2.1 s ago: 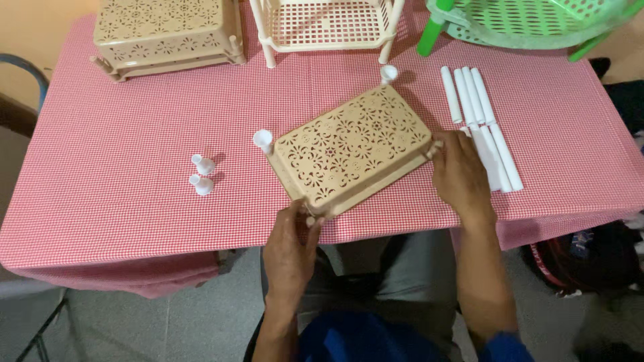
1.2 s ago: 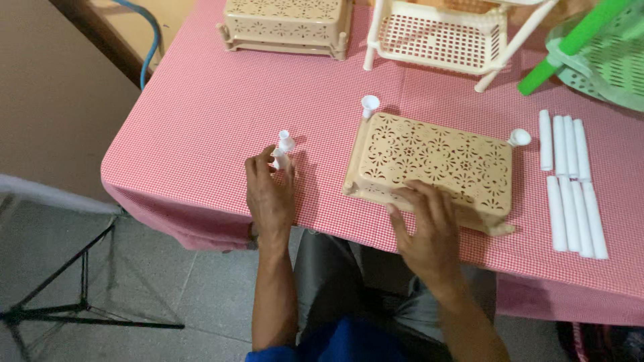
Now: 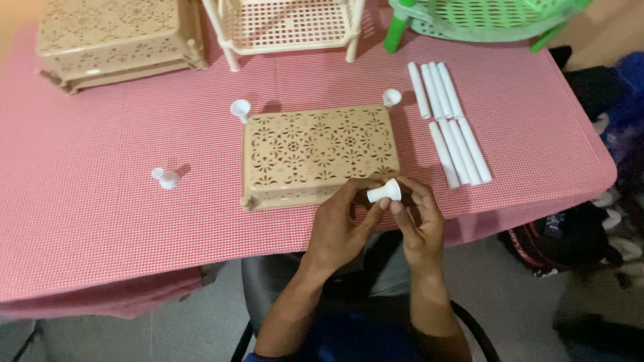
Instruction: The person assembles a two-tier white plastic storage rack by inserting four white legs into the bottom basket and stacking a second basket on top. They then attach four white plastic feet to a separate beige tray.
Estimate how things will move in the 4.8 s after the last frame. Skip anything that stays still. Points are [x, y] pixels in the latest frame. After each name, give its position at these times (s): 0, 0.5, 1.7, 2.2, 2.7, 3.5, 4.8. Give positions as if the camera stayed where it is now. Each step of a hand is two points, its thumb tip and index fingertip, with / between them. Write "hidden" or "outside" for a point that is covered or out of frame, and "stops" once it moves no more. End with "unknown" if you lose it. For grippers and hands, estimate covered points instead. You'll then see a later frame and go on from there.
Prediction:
white plastic foot: [385, 191] [416, 193] [405, 181] [402, 176] [398, 171] stops
white plastic foot: [166, 178] [166, 178] [166, 178] [166, 178] [166, 178] [185, 194] [343, 197]
left hand: [388, 203]/[378, 183] [409, 205]/[407, 185] [405, 196]/[393, 168] [326, 205]/[320, 185] [156, 196]/[137, 180] [184, 203]/[170, 196] [342, 210]/[343, 184]
right hand: [394, 202]/[399, 177] [421, 203]/[428, 179] [408, 186]/[405, 168] [380, 199]/[383, 174] [180, 205]/[159, 180] [196, 203]/[188, 172] [351, 208]/[353, 190]

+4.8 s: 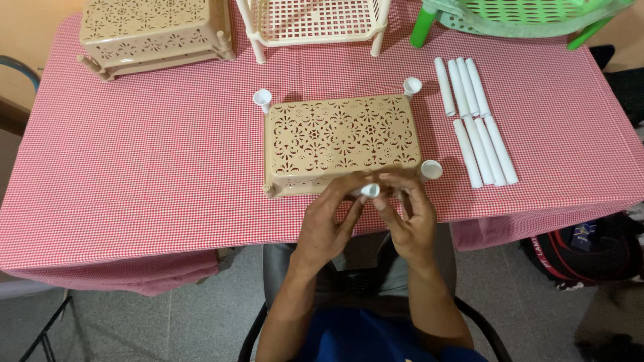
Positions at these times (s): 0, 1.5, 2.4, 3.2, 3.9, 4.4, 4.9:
beige perforated tray: [342, 142] [342, 142] [342, 142] [342, 142] [342, 142] [339, 127] [351, 123]
white plastic foot: [369, 190] [264, 180] [265, 178] [264, 176] [264, 176] hidden hidden
left hand: [368, 203]/[371, 176] [258, 199]/[254, 169] [259, 197]/[251, 175] [278, 194]/[268, 174] [256, 145]/[244, 139] [268, 135]/[259, 124] [200, 149]/[256, 137]
right hand: [378, 201]/[380, 183] [269, 188]/[259, 166] [306, 202]/[297, 175] [335, 200]/[337, 170] [421, 129]/[429, 117] [409, 133]/[415, 108] [502, 110]/[449, 92]

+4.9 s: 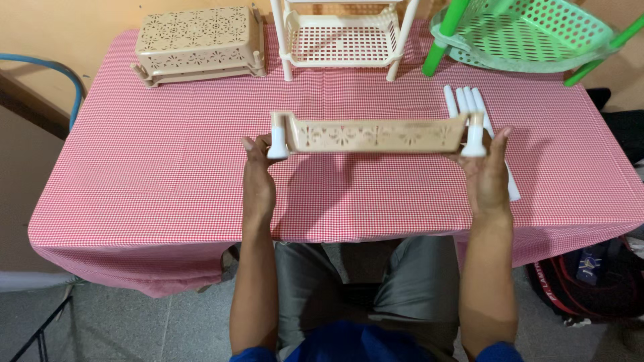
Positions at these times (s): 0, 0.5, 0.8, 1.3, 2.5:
beige perforated tray: [374, 135] [372, 148] [364, 152] stops
left hand: [245, 144]/[287, 143] [275, 154]/[286, 157] [289, 169]/[291, 173] [291, 166]/[269, 146] [183, 108]/[138, 76]
right hand: [508, 131]/[461, 117] [477, 144]/[457, 132] [443, 162]/[443, 147] [440, 165]/[454, 141] [228, 92]/[232, 46]

